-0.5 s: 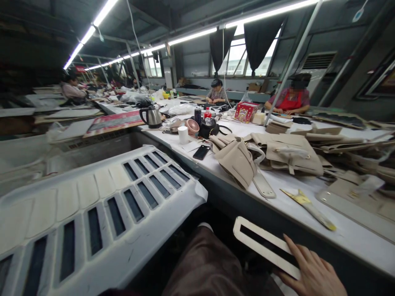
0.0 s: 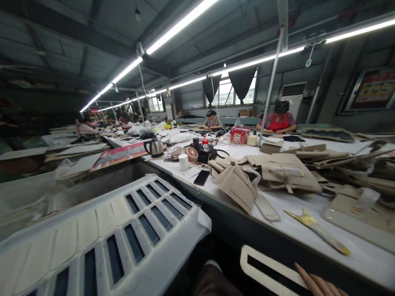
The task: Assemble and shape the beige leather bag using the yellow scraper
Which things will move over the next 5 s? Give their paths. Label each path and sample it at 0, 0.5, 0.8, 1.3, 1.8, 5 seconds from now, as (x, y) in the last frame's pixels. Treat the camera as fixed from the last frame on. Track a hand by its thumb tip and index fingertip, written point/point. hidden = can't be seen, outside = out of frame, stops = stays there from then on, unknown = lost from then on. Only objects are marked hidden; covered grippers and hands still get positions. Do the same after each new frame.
beige leather bag shell with handle: (237, 187) (237, 187) (237, 187) (237, 187) (247, 170) (278, 295)

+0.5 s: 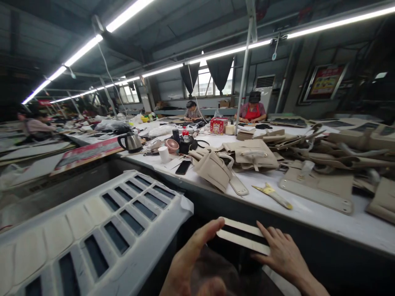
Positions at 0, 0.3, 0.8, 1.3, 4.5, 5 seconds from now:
beige leather bag shell with handle: (214, 170) (214, 170) (214, 170) (222, 156) (245, 248) (250, 246)
right hand: (253, 252)/(257, 223) (254, 254)/(257, 223) (221, 194)/(229, 179) (231, 152)/(231, 153) unknown

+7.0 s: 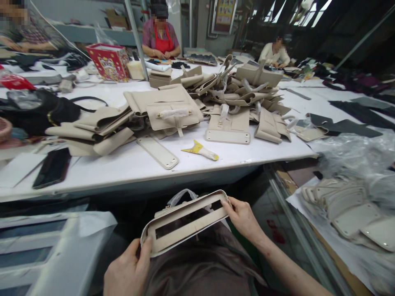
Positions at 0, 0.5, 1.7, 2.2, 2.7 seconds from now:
left hand: (145, 251)/(150, 250) (146, 239)/(143, 257) unknown
right hand: (224, 201)/(223, 210) (227, 204)/(227, 217) (225, 193)/(219, 198) (225, 192)/(211, 195) (227, 192)/(213, 192)

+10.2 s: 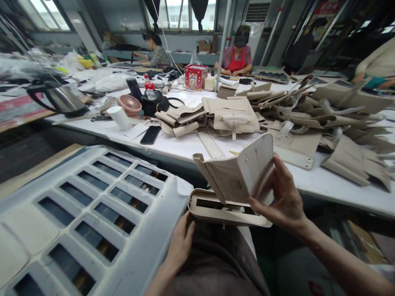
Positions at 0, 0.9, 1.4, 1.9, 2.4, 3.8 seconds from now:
beige leather bag shell with handle: (228, 213) (217, 216) (224, 213) (229, 213) (230, 214) (231, 211)
beige bag lining with cream base: (208, 177) (218, 203) (227, 204) (228, 206) (229, 206) (232, 205)
left hand: (191, 220)/(192, 210) (190, 193)/(201, 193) (188, 193)/(204, 194) (188, 195)/(202, 196) (188, 196)/(201, 200) (194, 196)/(200, 193)

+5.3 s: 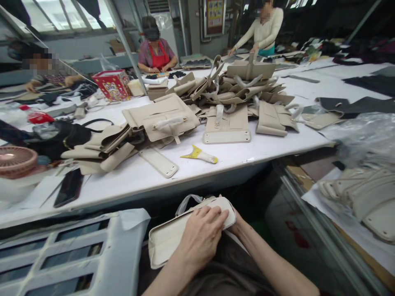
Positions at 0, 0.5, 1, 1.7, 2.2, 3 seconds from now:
left hand: (221, 227)/(230, 215) (231, 228)/(230, 213) (220, 219)/(224, 219) (225, 204)/(229, 201) (223, 199)/(228, 202) (221, 200)/(227, 202)

